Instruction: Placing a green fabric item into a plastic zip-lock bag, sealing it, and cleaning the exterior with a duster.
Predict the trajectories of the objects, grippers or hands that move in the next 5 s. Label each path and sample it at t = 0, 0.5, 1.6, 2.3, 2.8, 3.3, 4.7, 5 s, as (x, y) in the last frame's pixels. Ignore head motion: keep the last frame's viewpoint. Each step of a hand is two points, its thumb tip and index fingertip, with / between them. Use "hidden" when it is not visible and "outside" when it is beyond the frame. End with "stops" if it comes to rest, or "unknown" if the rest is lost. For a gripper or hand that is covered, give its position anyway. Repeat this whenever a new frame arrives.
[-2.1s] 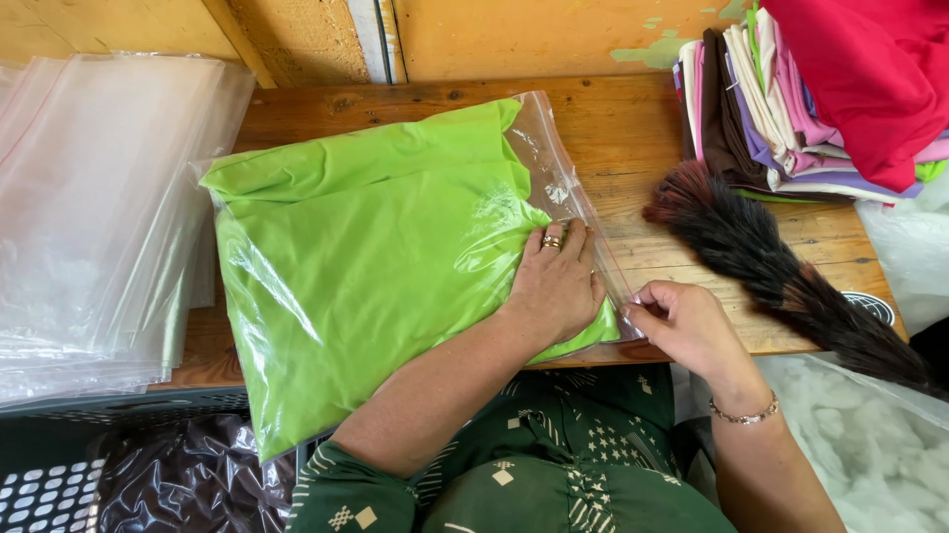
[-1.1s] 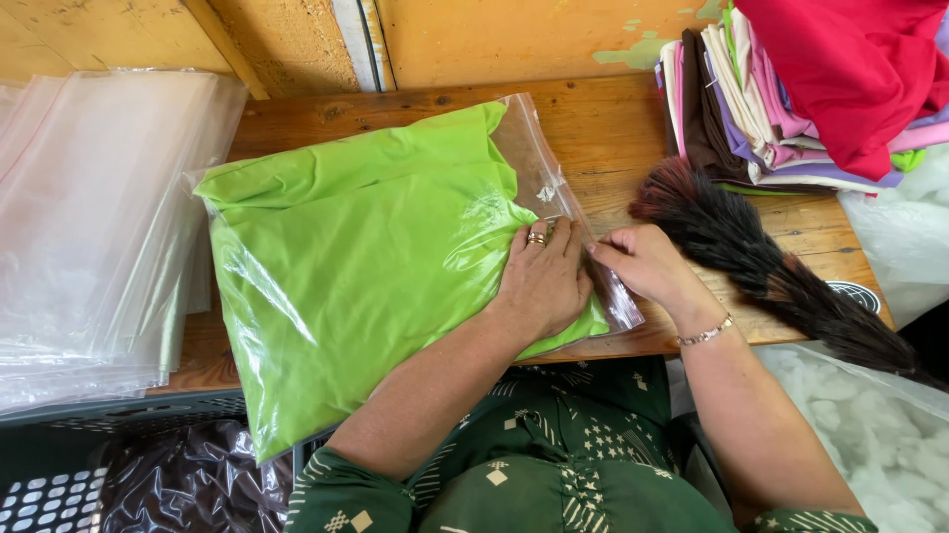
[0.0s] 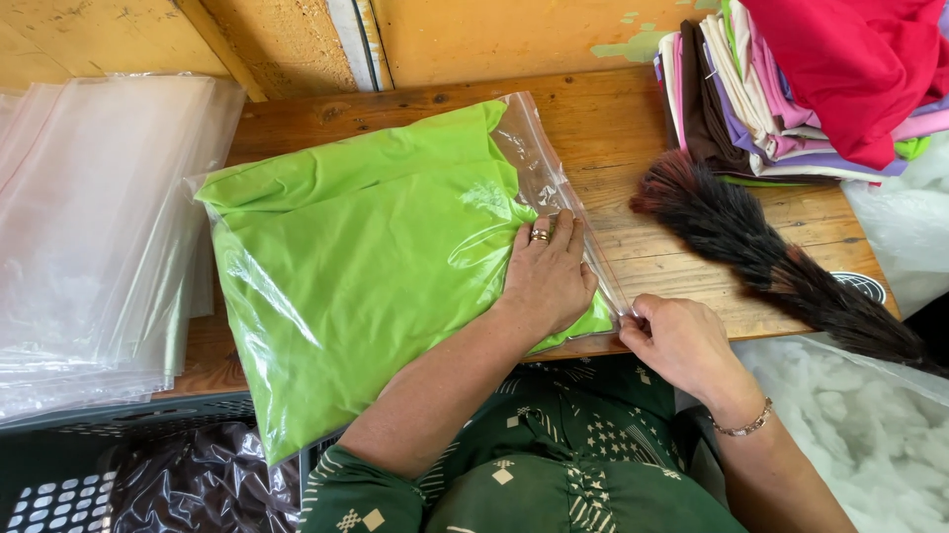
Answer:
left hand: (587, 270)/(576, 224) (590, 269)/(571, 237) (589, 255)/(578, 238) (591, 212)/(566, 231) (558, 209)/(557, 214) (567, 207)/(561, 213) (553, 203)/(552, 193) (555, 205)/(554, 186)
right hand: (627, 327)/(639, 328) (617, 266)/(622, 292) (578, 208)/(573, 216) (575, 225)/(582, 220) (575, 223)/(570, 217) (563, 224)/(566, 221) (581, 218)/(581, 225) (580, 226)/(587, 231)

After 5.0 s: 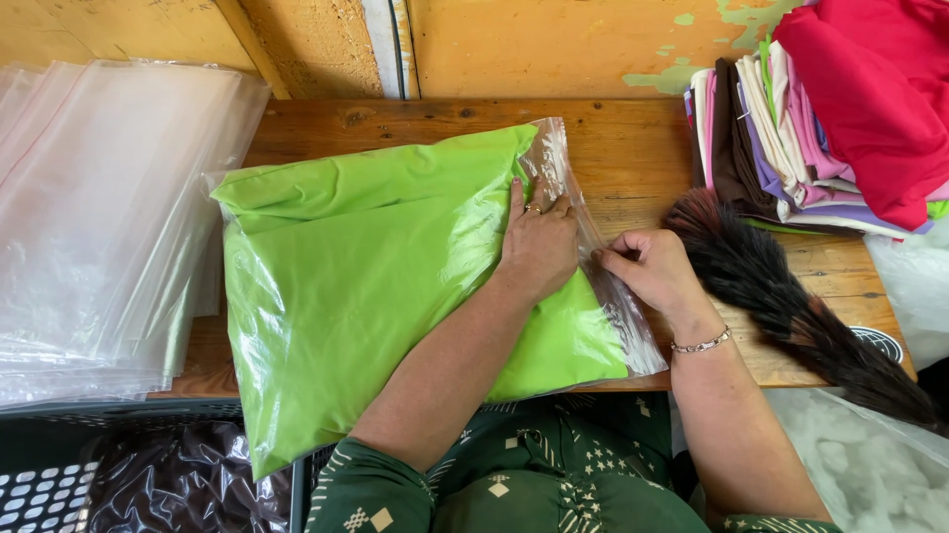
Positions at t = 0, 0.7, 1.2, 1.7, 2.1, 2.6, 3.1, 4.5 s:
left hand: (575, 234)/(574, 214) (579, 237)/(579, 211) (579, 240)/(582, 209) (575, 241)/(580, 209) (573, 238)/(581, 209) (571, 236)/(579, 206) (569, 237)/(577, 205) (602, 235)/(580, 199)
right hand: (598, 257)/(604, 262) (605, 256)/(607, 263) (607, 254)/(608, 261) (598, 239)/(605, 232) (588, 226)/(590, 231) (588, 229)/(594, 233) (611, 300)/(613, 297) (622, 340)/(625, 341)

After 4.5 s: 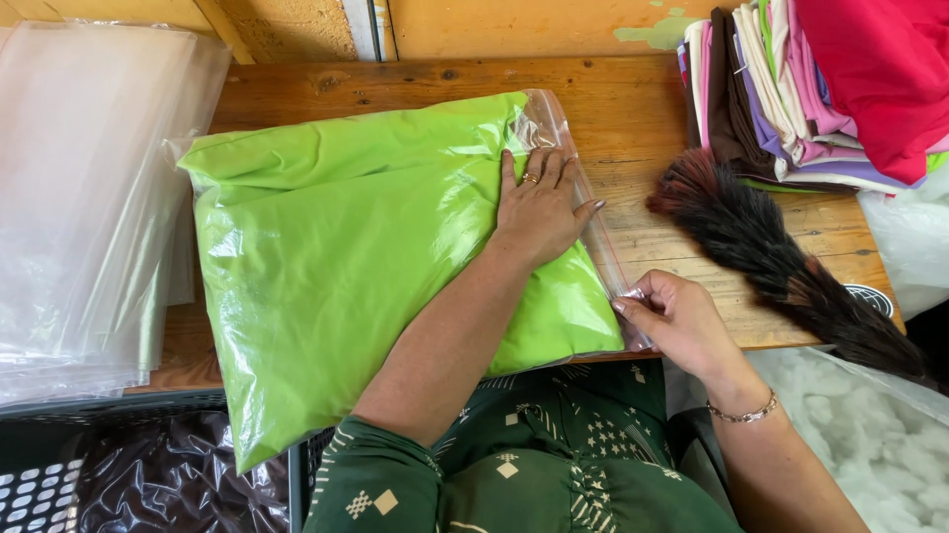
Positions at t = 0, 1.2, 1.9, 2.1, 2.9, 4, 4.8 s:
left hand: (598, 200)/(573, 163) (597, 208)/(569, 158) (598, 205)/(569, 158) (597, 206)/(568, 157) (598, 207)/(569, 156) (601, 238)/(568, 158) (607, 236)/(568, 158)
right hand: (620, 308)/(623, 309) (614, 243)/(616, 262) (618, 274)/(613, 279) (635, 275)/(631, 289) (623, 270)/(618, 277) (615, 272)/(608, 278) (599, 258)/(603, 257)

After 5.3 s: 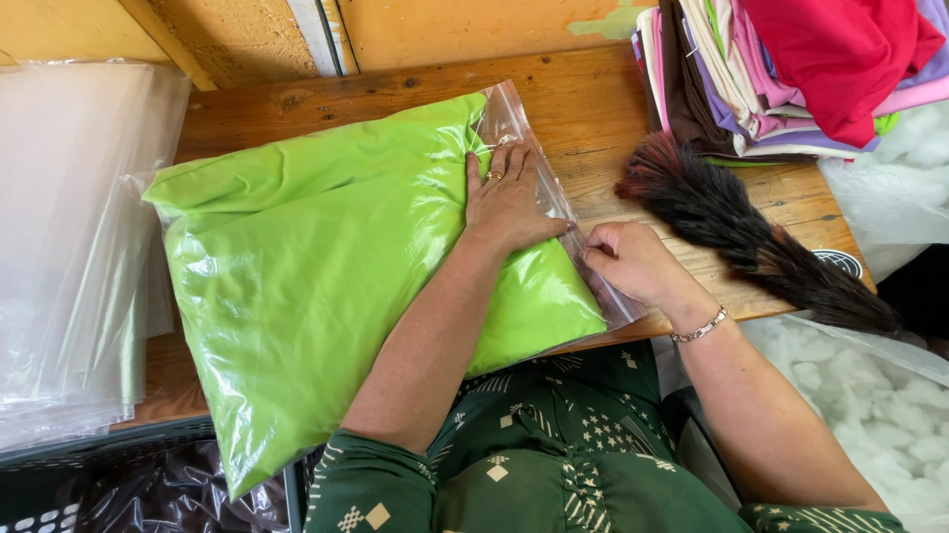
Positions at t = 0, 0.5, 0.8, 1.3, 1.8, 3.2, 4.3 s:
clear zip-lock bag with green fabric: (372, 261) (372, 262) (370, 260) (370, 260) (372, 262) (361, 260) (352, 260)
left hand: (574, 227)/(534, 153) (572, 228)/(533, 155) (573, 228)/(532, 155) (573, 226)/(532, 155) (573, 227)/(535, 155) (513, 362)/(509, 247) (582, 334)/(557, 297)
right hand: (586, 256)/(584, 255) (595, 275)/(594, 288) (606, 289)/(606, 310) (611, 307)/(626, 327) (616, 319)/(625, 343) (598, 354)/(628, 372) (585, 235)/(538, 209)

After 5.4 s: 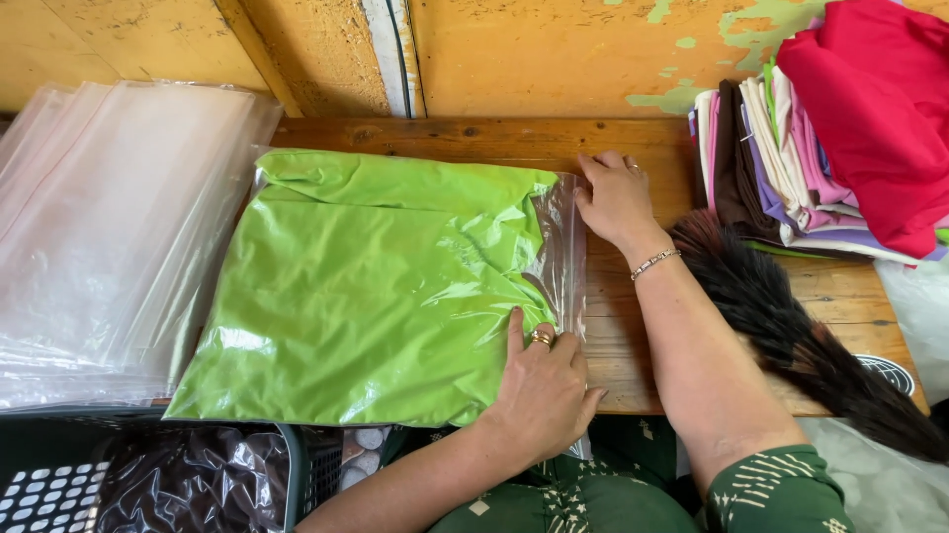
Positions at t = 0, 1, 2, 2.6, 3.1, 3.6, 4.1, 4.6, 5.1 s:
clear zip-lock bag with green fabric: (389, 286) (390, 287) (380, 281) (367, 283) (376, 283) (382, 290) (372, 280) (373, 281) (396, 283)
left hand: (607, 394)/(576, 362) (563, 180)/(565, 177) (537, 140)/(530, 148) (507, 119)/(501, 131) (533, 130)/(525, 141) (533, 139)/(530, 145) (514, 128)/(510, 141) (507, 127)/(507, 138) (574, 140)/(574, 143)
right hand: (580, 189)/(580, 160) (568, 206)/(571, 168) (576, 339)/(599, 363) (582, 424)/(603, 444) (618, 396)/(619, 419) (544, 210)/(548, 224) (571, 360)/(582, 372) (585, 434)/(603, 450) (569, 315)/(559, 306)

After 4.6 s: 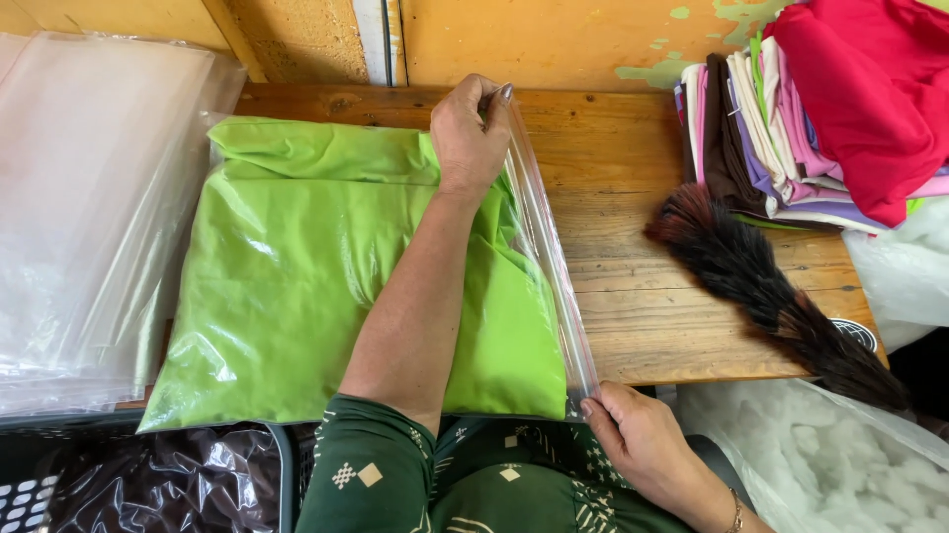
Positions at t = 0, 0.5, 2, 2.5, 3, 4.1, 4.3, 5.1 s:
clear zip-lock bag with green fabric: (363, 264) (389, 264) (496, 253) (524, 250) (517, 266) (519, 257) stops
dark feather duster: (777, 302) (777, 302) (575, 262) (497, 265) (656, 202) (649, 247) (710, 257) (712, 377)
left hand: (502, 95)/(502, 106) (574, 110)/(573, 113) (506, 293)/(467, 237) (547, 321)/(514, 268) (501, 295)/(480, 243) (454, 192)/(425, 148) (460, 196)/(427, 147) (469, 159)/(429, 122)
right hand: (587, 408)/(605, 422) (570, 291)/(559, 282) (582, 279)/(556, 250) (522, 263)/(491, 237) (645, 196)/(646, 194) (653, 274)/(648, 253) (713, 258)/(713, 238) (754, 389)/(722, 363)

